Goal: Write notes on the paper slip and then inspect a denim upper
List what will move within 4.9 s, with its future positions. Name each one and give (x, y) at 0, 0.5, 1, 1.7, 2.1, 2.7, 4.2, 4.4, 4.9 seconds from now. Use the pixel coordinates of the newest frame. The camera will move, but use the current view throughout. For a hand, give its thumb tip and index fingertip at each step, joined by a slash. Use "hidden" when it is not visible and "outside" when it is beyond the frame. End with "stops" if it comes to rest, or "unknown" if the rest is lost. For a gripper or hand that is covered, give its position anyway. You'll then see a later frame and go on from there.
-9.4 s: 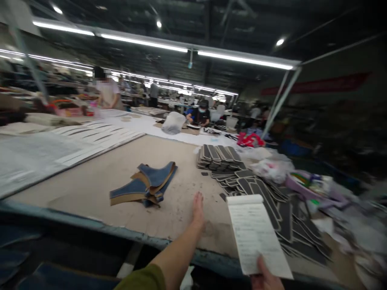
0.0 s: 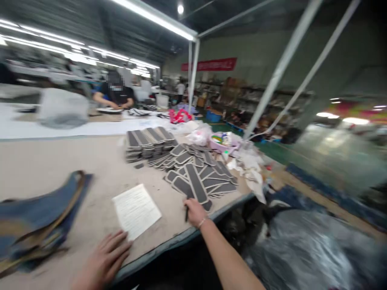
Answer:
black pen: (187, 212) (190, 213) (182, 211) (166, 215) (170, 214) (188, 211) (168, 213) (170, 209) (164, 222)
long dark panel with beige border: (197, 183) (197, 183) (197, 183) (197, 183) (197, 183) (187, 197) (159, 196) stops
right hand: (189, 209)/(182, 206) (182, 213)/(184, 208) (177, 212)/(174, 203) (152, 217)/(153, 217) (157, 214)/(159, 215) (178, 208)/(182, 198) (157, 213)/(160, 208) (161, 206)/(163, 199) (154, 219)/(154, 217)

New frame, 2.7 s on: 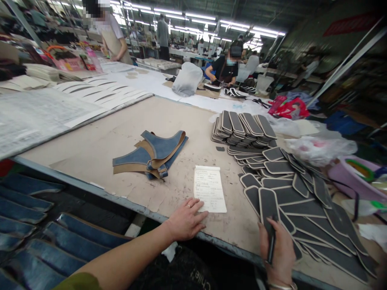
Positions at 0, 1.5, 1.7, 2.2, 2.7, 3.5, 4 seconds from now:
black pen: (272, 243) (238, 218) (242, 216) (235, 225) (232, 225) (226, 225) (228, 226)
long dark panel with beige border: (272, 222) (250, 204) stops
right hand: (258, 227)/(267, 220) (229, 209)/(230, 204) (235, 205)/(236, 197) (227, 214)/(224, 209) (220, 214)/(219, 214) (213, 213)/(214, 214) (213, 215)/(214, 214)

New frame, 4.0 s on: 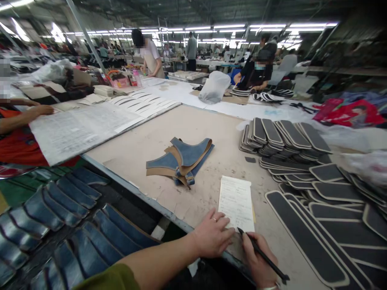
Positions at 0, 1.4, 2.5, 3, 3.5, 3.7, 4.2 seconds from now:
left hand: (232, 243)/(234, 231) (232, 242)/(235, 231) (224, 227)/(228, 219) (183, 159)/(182, 162) (175, 160)/(177, 163) stops

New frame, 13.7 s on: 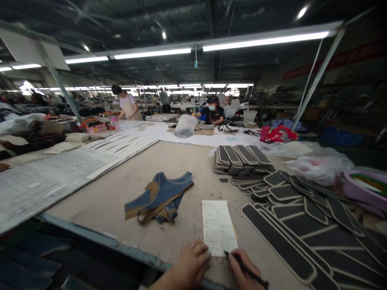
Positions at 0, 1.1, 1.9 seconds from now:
left hand: (209, 266)/(212, 258) (222, 271)/(224, 253) (220, 271)/(220, 253)

